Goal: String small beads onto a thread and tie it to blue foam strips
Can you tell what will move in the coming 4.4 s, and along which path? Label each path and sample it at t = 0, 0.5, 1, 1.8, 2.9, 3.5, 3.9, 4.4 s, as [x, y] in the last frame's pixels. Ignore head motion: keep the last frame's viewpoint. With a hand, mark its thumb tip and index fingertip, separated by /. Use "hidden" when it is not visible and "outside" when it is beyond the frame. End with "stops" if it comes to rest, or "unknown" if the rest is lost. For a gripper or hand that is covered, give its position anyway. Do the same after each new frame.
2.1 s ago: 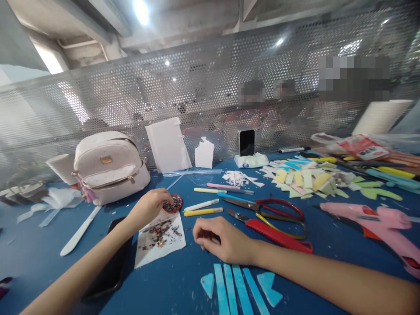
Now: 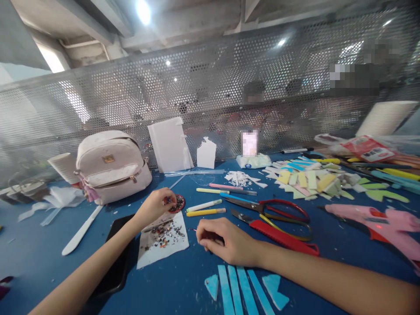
left hand: [175, 203]/[175, 205] [174, 204]/[173, 206] [175, 202]/[176, 202] [187, 244]/[183, 230] [189, 247]/[184, 232] [189, 247]/[184, 232] [189, 249]/[187, 235] [191, 250]/[188, 234]
right hand: [203, 242]/[203, 246] [204, 241]/[204, 246] [203, 242]/[203, 246] [207, 248]/[210, 249] stops

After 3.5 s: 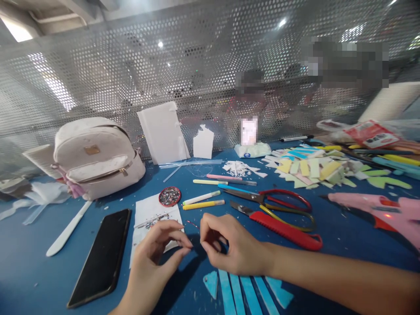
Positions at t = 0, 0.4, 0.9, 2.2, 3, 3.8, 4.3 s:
red beaded thread: hidden hidden hidden [205, 236] [206, 218] [220, 229] [226, 232]
left hand: [186, 244]/[181, 229] [186, 246]/[184, 232] [188, 246]/[185, 230] [192, 241]/[182, 218] [191, 243]/[189, 224] [200, 213]/[192, 238] [202, 212]/[199, 234]
right hand: [206, 245]/[208, 245] [206, 250]/[206, 250] [204, 247]/[203, 247] [200, 239]/[200, 242] [202, 206]/[206, 211] [204, 217]/[207, 219] [204, 216]/[211, 220]

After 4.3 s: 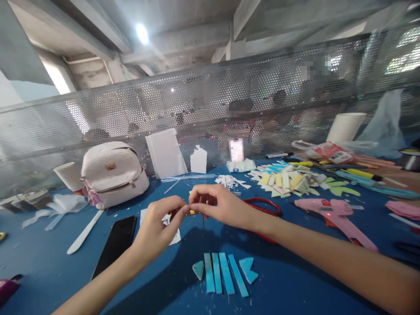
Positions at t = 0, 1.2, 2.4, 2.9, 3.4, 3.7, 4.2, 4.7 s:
red beaded thread: [203, 218] [206, 226] [203, 231] [206, 221] [206, 221] stops
left hand: [188, 205]/[186, 221] [205, 254]/[204, 245] [201, 251]/[205, 245] [201, 252]/[206, 244] [205, 254]/[206, 244] [206, 254]/[207, 243] [208, 257]/[207, 244] [204, 242]/[209, 243]
right hand: [189, 207]/[193, 210] [192, 201]/[199, 205] [189, 202]/[196, 205] [195, 188]/[201, 192] [195, 188]/[202, 192] [194, 192]/[200, 195] [192, 197]/[198, 199] [192, 198]/[198, 201]

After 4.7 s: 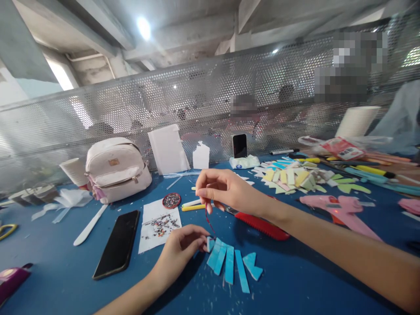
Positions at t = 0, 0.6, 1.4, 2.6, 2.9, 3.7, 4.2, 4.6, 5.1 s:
blue foam strip fish: [230, 262] [230, 263] [222, 258] [217, 253] [217, 256] [211, 245] [213, 245] [212, 243] [214, 250]
red beaded thread: [207, 219] [205, 221] [217, 230] [203, 243] [204, 249] [197, 230] [203, 233] stops
left hand: [207, 237]/[211, 238] [208, 245]/[213, 242] [203, 243]/[201, 250] [192, 230]/[189, 238] [187, 226]/[185, 234] [184, 223]/[184, 229] [183, 223]/[183, 230] [182, 223]/[180, 228] [178, 221]/[178, 225]
right hand: [194, 192]/[201, 195] [193, 196]/[200, 199] [194, 200]/[199, 201] [193, 241]/[193, 240] [194, 246]/[195, 248] [191, 233]/[196, 232] [193, 231]/[197, 230] [193, 222]/[198, 222] [192, 224]/[198, 224]

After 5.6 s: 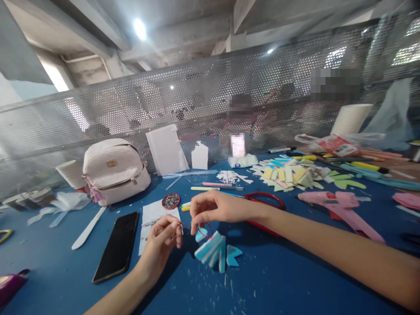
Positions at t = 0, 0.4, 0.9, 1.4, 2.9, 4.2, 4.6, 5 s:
blue foam strip fish: [216, 249] [210, 255] [212, 262] [211, 258] [204, 238] [214, 225] stops
red beaded thread: [203, 232] [189, 232] [187, 231] [186, 228] [199, 205] [206, 203] stops
left hand: [179, 221]/[179, 225] [183, 224]/[183, 230] [177, 221]/[177, 224] [174, 217]/[172, 218] [179, 177]/[180, 182] [198, 194]/[192, 196] stops
right hand: [192, 223]/[198, 223] [194, 229]/[193, 230] [193, 248]/[197, 248] [193, 239]/[198, 238] [199, 181]/[202, 184] [197, 190]/[196, 192] stops

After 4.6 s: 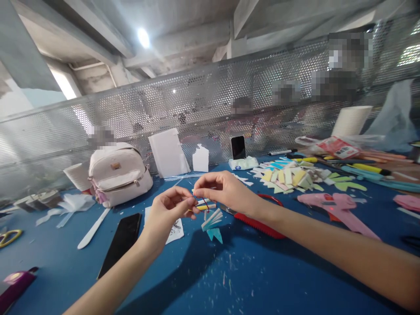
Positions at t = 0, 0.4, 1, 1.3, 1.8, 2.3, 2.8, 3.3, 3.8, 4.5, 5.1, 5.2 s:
blue foam strip fish: [213, 225] [211, 224] [211, 225] [212, 225] [209, 227] [210, 229] [210, 229] [208, 229] [205, 239] stops
red beaded thread: [205, 205] [204, 204] [205, 206] [206, 207] [203, 207] [204, 209] [205, 210] [204, 207] [203, 220] [202, 227] stops
left hand: [199, 197]/[193, 200] [198, 196]/[192, 199] [200, 198]/[197, 202] [200, 197]/[197, 204] [199, 198]/[195, 203] [198, 195]/[193, 202] [200, 197]/[193, 204] [192, 198]/[191, 202] [190, 204]/[192, 206] [188, 206]/[192, 208] [187, 207]/[194, 211] [187, 207]/[194, 211]
right hand: [194, 192]/[195, 195] [194, 193]/[194, 196] [193, 194]/[196, 198] [194, 194]/[197, 197] [194, 195]/[197, 197] [192, 194]/[196, 197] [193, 194]/[197, 198] [194, 193]/[199, 196] [192, 207]/[207, 210] [196, 212]/[208, 211] stops

